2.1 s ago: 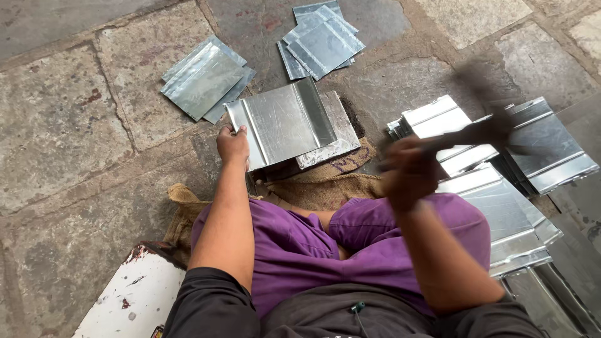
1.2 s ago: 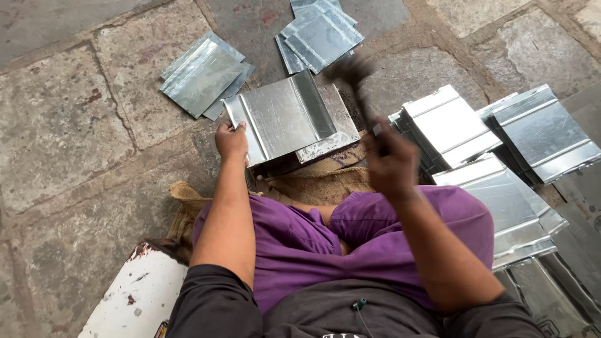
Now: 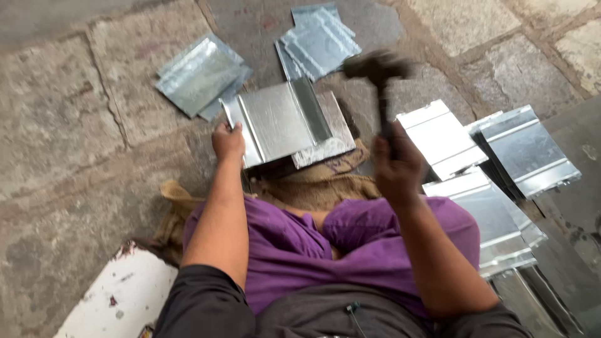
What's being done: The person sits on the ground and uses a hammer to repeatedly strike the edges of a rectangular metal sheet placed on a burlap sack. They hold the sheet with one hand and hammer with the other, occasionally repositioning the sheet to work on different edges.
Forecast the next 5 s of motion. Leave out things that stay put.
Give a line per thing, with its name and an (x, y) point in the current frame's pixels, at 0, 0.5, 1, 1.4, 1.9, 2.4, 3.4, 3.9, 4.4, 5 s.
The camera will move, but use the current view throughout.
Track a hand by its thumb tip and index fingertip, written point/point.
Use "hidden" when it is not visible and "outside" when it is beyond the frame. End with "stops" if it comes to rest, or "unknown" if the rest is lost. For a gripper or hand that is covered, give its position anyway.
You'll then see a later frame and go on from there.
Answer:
ball-peen hammer: (383, 101) (358, 123) (348, 140) (340, 155) (392, 110) (334, 132) (360, 150) (382, 150) (358, 146) (493, 180)
ribbed rectangular metal sheet: (275, 122) (274, 124) (276, 125) (282, 128) (289, 153) (286, 154) (276, 130) (299, 136) (287, 137) (278, 130)
left hand: (239, 125)/(236, 126) (237, 127)/(235, 127) (240, 127)/(238, 129) (247, 127)/(245, 125) (255, 139)/(244, 130) (252, 139)/(246, 137) (237, 130)/(230, 128) (239, 144)/(247, 118) (243, 134)/(241, 138) (257, 128)/(229, 138)
right hand: (378, 143)/(375, 141) (364, 158)/(366, 148) (350, 173)/(354, 159) (348, 175)/(352, 162) (371, 138)/(372, 132) (344, 149)/(347, 139) (362, 165)/(361, 162) (377, 157)/(373, 158) (358, 163)/(358, 156) (394, 179)/(396, 164)

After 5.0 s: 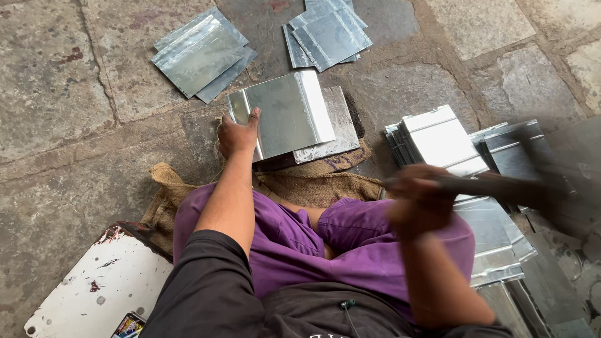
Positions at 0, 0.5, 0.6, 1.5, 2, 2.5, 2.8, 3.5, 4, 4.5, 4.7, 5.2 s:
ball-peen hammer: (502, 189) (466, 159) (391, 156) (449, 117) (362, 133) (336, 152) (457, 120) (527, 185) (508, 108) (412, 99) (482, 156) (504, 114)
ribbed rectangular metal sheet: (281, 115) (279, 114) (278, 114) (281, 118) (283, 121) (281, 117) (283, 119) (285, 125) stops
right hand: (402, 178)/(407, 163) (412, 170)/(414, 161) (371, 172)/(369, 162) (413, 161)/(421, 143) (367, 157)/(369, 160) (351, 165)/(354, 157) (433, 161)/(419, 154) (433, 170)/(424, 168) (435, 149)/(430, 144) (405, 137)/(394, 137) (412, 152)/(409, 135) (437, 144)/(434, 126)

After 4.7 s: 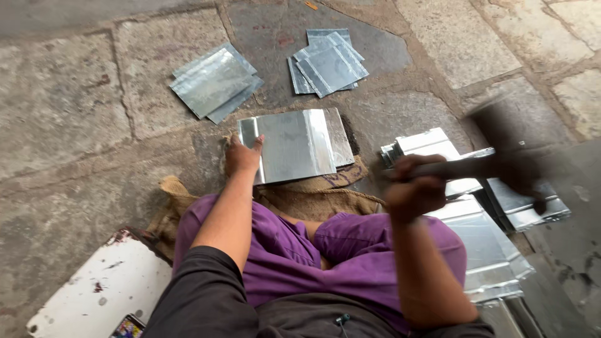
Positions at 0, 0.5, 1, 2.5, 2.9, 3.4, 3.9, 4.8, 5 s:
ball-peen hammer: (470, 168) (485, 128) (428, 102) (328, 148) (453, 139) (413, 102) (372, 104) (333, 121) (329, 133)
ribbed rectangular metal sheet: (286, 146) (286, 144) (285, 150) (285, 149) (285, 152) (285, 151) (284, 156) (281, 156) (279, 156)
left hand: (263, 136)/(234, 135) (263, 135)/(235, 135) (262, 137)/(234, 137) (261, 138)/(236, 142) (265, 141)/(232, 139) (266, 143)/(235, 142) (264, 143)/(233, 143) (258, 145)/(229, 147) (254, 144)/(229, 147)
right hand: (405, 165)/(402, 149) (426, 156)/(423, 140) (411, 141)/(404, 133) (345, 157)/(344, 150) (408, 157)/(399, 141) (393, 142)/(387, 126) (361, 141)/(360, 133) (334, 150)/(338, 140) (334, 151)/(337, 145)

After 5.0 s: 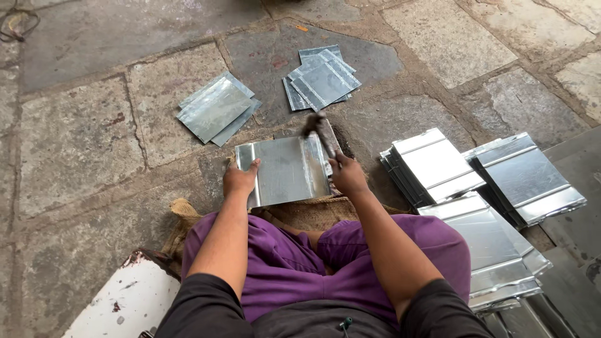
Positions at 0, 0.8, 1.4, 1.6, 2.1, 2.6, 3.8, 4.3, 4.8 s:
ball-peen hammer: (327, 144) (349, 155) (356, 133) (349, 137) (345, 144) (362, 129) (404, 83) (365, 103) (343, 139)
ribbed rectangular metal sheet: (284, 171) (271, 163) (278, 148) (283, 149) (299, 168) (286, 167) (282, 161) stops
left hand: (259, 161)/(237, 167) (230, 159)/(235, 159) (248, 159)/(234, 161) (263, 174)/(261, 179) (280, 159)/(252, 140) (261, 164)/(241, 172) (260, 149)/(235, 139) stops
right hand: (333, 159)/(336, 154) (346, 170)/(351, 168) (354, 158)/(356, 151) (349, 159)/(351, 150) (345, 163)/(348, 152) (351, 152)/(356, 138) (391, 120)/(397, 101) (370, 124)/(366, 118) (353, 146)/(351, 143)

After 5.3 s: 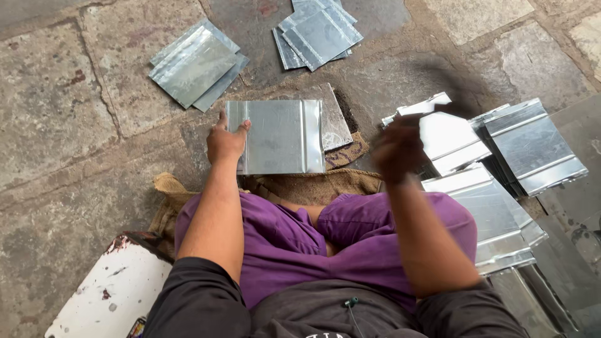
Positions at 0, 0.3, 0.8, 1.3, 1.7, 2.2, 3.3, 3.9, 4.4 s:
ball-peen hammer: (427, 111) (404, 64) (357, 117) (374, 124) (546, 51) (421, 78) (352, 139) (346, 148) (467, 138)
right hand: (388, 122)/(385, 111) (401, 99)/(400, 87) (364, 126)/(362, 124) (370, 140)/(367, 136) (472, 104)/(452, 112) (413, 112)/(406, 120) (360, 147)/(361, 148) (362, 152)/(366, 139) (416, 152)/(411, 138)

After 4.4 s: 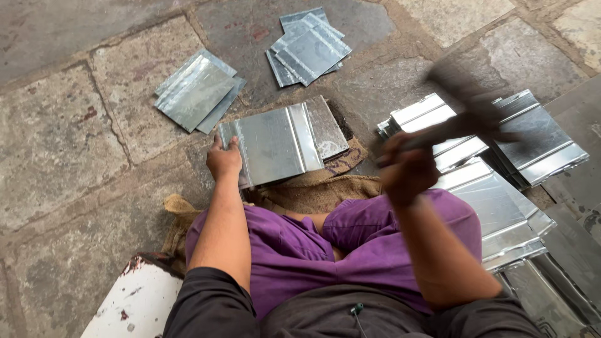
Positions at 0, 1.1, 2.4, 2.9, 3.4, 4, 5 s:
ball-peen hammer: (446, 130) (402, 93) (353, 150) (362, 155) (364, 152) (369, 126) (347, 139)
ribbed rectangular metal sheet: (270, 146) (264, 138) (267, 141) (288, 132) (291, 134) (271, 123) (260, 123)
left hand: (235, 137)/(217, 132) (226, 135)/(223, 149) (235, 138)/(233, 144) (240, 144)/(247, 132) (234, 154)/(232, 128) (247, 131)/(229, 129) (236, 130)/(207, 122)
right hand: (399, 148)/(393, 135) (389, 136)/(390, 117) (355, 157)/(352, 166) (360, 155)/(356, 162) (360, 156)/(357, 161) (363, 151)/(363, 146) (349, 152)/(351, 137)

